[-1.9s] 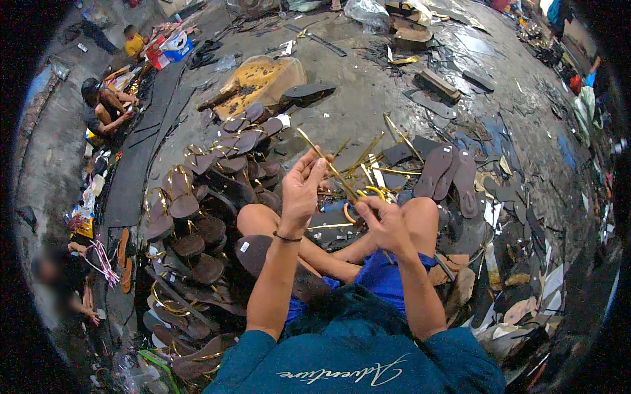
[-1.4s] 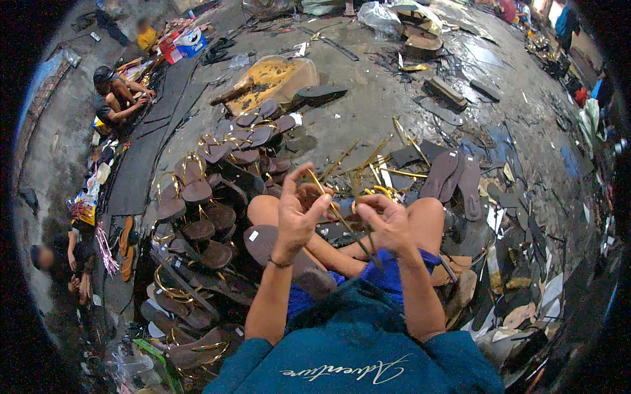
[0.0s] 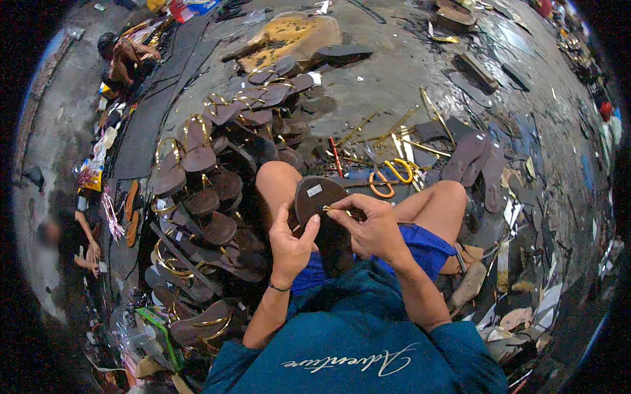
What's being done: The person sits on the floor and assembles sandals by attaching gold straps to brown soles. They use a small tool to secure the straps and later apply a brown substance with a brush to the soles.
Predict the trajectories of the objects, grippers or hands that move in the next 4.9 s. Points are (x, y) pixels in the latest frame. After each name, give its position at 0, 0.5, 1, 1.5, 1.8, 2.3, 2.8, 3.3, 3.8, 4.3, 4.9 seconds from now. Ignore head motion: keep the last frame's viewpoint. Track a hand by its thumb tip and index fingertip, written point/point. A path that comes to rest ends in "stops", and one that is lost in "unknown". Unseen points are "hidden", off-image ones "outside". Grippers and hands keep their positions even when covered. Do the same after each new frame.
brown sandal sole: (327, 219) (327, 228) (333, 230) (333, 233) (332, 231) (337, 235) (375, 245) (381, 223) (387, 221) (343, 204) (339, 160)
gold sandal strap: (355, 214) (374, 219) (379, 230) (389, 236) (390, 236) (381, 232) (413, 246) (421, 235) (422, 233) (389, 205) (384, 150)
left hand: (317, 215)/(304, 198) (317, 212)/(306, 195) (328, 231)/(323, 213) (327, 233)/(326, 213) (325, 232)/(325, 208) (332, 234)/(331, 212) (368, 263)/(364, 248) (382, 245)/(381, 203) (383, 242)/(380, 223) (319, 248)/(321, 233) (355, 210)/(351, 197)
right hand: (335, 215)/(338, 208) (344, 211)/(349, 203) (341, 227)/(348, 218) (340, 222)/(348, 219) (345, 223)/(346, 215) (351, 229)/(354, 223) (398, 253)/(390, 243) (401, 231)/(405, 226) (405, 229)/(408, 224) (428, 198)/(432, 194) (371, 203)/(377, 197)

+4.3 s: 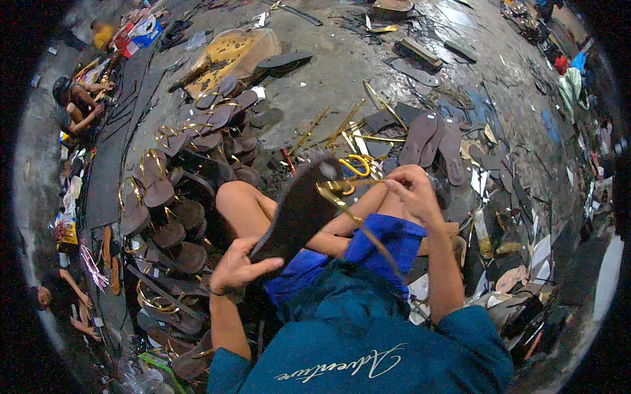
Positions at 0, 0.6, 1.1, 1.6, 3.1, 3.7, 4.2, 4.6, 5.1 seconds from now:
brown sandal sole: (299, 212) (284, 170) (290, 183) (296, 213) (292, 205) (344, 223) (136, 288) hidden hidden
brown sandal sole: (418, 138) (418, 138) (418, 138) (418, 138) (418, 138) (418, 138) (415, 137) (357, 108) (269, 248)
gold sandal strap: (347, 202) (326, 150) (329, 162) (353, 196) (309, 192) (353, 198) (123, 302) hidden hidden
gold sandal strap: hidden hidden hidden hidden hidden hidden (312, 189) (312, 189) (288, 175)
left hand: (286, 259)/(285, 244) (310, 215)/(304, 203) (310, 222)/(304, 209) (270, 241)/(263, 224) (282, 230)/(274, 217) (323, 255)/(331, 246) (171, 271)/(159, 247) (279, 219)/(254, 198) (251, 242)/(219, 221)
right hand: (384, 187)/(387, 181) (324, 204)/(329, 197) (322, 212)/(331, 209) (396, 166)/(386, 160) (340, 206)/(351, 183) (338, 182)/(338, 170) (404, 155)/(423, 146) (368, 140)/(368, 135) (301, 183)/(299, 175)

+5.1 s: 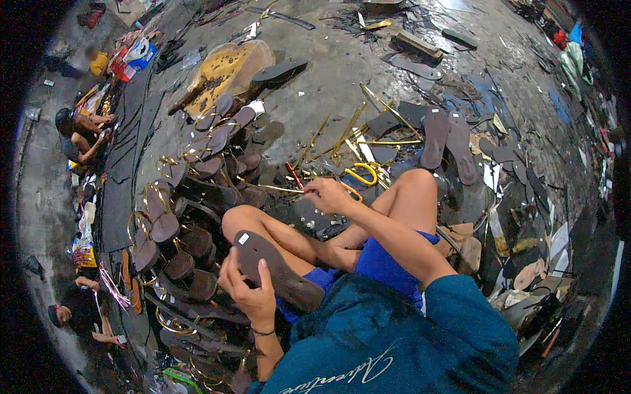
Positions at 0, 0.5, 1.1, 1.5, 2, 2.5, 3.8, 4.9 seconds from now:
brown sandal sole: (278, 271) (278, 272) (279, 277) (279, 277) (279, 277) (279, 277) (290, 250) (294, 226)
gold sandal strap: (294, 190) (274, 233) (307, 233) (314, 237) (292, 239) (318, 241) (320, 242) (326, 202)
left hand: (260, 265)/(226, 249) (239, 230)/(228, 216) (274, 212)/(267, 201) (281, 216)/(275, 205) (253, 209)/(247, 193) (287, 203)/(282, 189) (285, 261)/(277, 253) (314, 257)/(292, 241)
right hand: (308, 197)/(306, 189) (377, 149)/(378, 145) (375, 154)/(378, 155) (374, 168)/(375, 167) (317, 181)/(315, 171) (313, 231)/(306, 217) (294, 247)/(301, 237) (341, 209)/(342, 200)

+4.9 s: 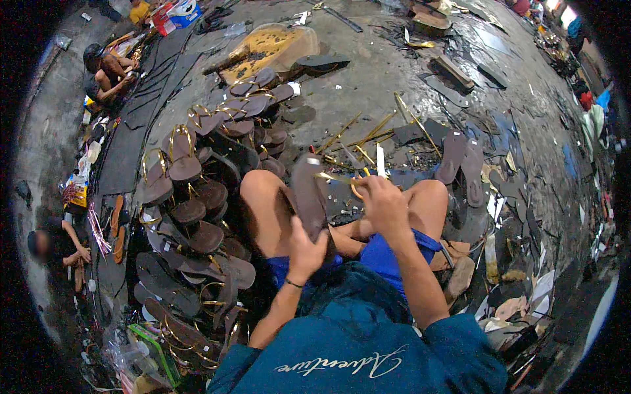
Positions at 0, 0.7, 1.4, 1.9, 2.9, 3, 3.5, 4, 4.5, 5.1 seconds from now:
brown sandal sole: (311, 200) (307, 172) (305, 173) (315, 185) (326, 237) (327, 240) stops
gold sandal strap: (350, 182) (352, 147) (351, 146) (341, 144) (343, 243) (343, 243) (343, 245) (344, 249) (344, 247) (339, 249)
left hand: (324, 233)/(306, 213) (322, 210)/(308, 189) (317, 210)/(300, 188) (318, 216)/(308, 189) (326, 240)/(323, 219) (326, 241)/(324, 218) (327, 242)/(324, 213) (328, 243)/(326, 216) (330, 242)/(329, 215) (326, 239)/(324, 215)
right hand: (362, 192)/(365, 184) (342, 207)/(349, 198) (334, 213)/(342, 205) (340, 214)/(333, 207) (349, 232)/(352, 228) (347, 234)/(352, 230) (343, 236)/(349, 228) (344, 237)/(347, 228) (346, 236)/(349, 225) (338, 230)/(341, 223)

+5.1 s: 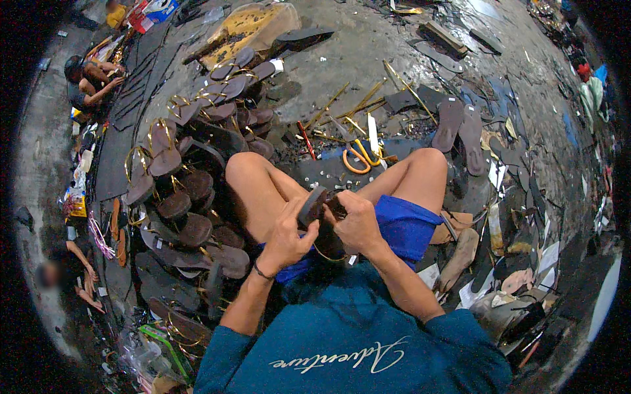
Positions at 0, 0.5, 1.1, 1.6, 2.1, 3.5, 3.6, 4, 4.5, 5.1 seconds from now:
brown sandal sole: (324, 225) (320, 225) (325, 227) (327, 228) (363, 190) hidden hidden hidden hidden hidden
brown sandal sole: (449, 124) (449, 124) (449, 124) (449, 124) (449, 124) (279, 225) stops
gold sandal strap: (333, 231) (330, 233) (331, 233) (329, 229) (373, 168) hidden hidden hidden hidden hidden
gold sandal strap: hidden hidden hidden hidden hidden hidden hidden (363, 111) (268, 171) (328, 191)
left hand: (318, 222)/(313, 197) (313, 222)/(309, 201) (315, 223)/(312, 201) (316, 226)/(313, 204) (325, 222)/(332, 213) (269, 217)/(234, 194) (268, 220)/(231, 201) (307, 183)/(288, 158) (256, 164)/(218, 139) (299, 143)/(291, 130)
right hand: (330, 211)/(334, 204) (327, 208)/(330, 200) (336, 218)/(336, 207) (335, 213)/(338, 203) (393, 158)/(391, 148) (347, 124)/(348, 118) (351, 120)/(350, 114) (357, 113)/(358, 112) (335, 142)/(337, 139) (322, 163)/(317, 157)

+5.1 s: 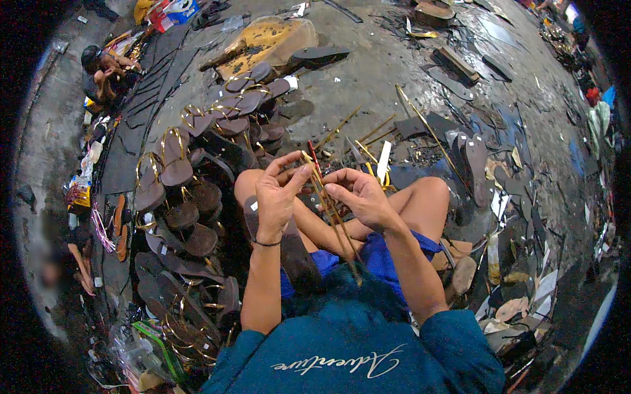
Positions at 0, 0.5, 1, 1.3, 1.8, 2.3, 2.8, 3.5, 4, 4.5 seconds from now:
brown sandal sole: (287, 248) (287, 248) (288, 242) (302, 229) (311, 232) (313, 234) (313, 242) (349, 218) (301, 177) (300, 174)
gold sandal strap: (332, 217) (337, 233) (327, 221) (352, 226) (368, 229) (365, 228) (358, 235) (398, 227) (340, 170) (347, 186)
left hand: (308, 168)/(301, 154) (310, 180)/(305, 161) (280, 228)/(255, 209) (295, 230)/(286, 215) (305, 237)/(298, 222) (308, 238)/(302, 227) (306, 243)/(304, 230) (330, 262)/(328, 245) (318, 225)/(312, 208) (325, 228)/(317, 207)
right hand: (329, 189)/(324, 183) (320, 201)/(319, 183) (309, 217)/(308, 206) (311, 224)/(315, 215) (326, 231)/(329, 220) (321, 230)/(330, 220) (330, 238)/(329, 227) (380, 204)/(388, 199) (341, 230)/(344, 225) (341, 221)/(349, 216)

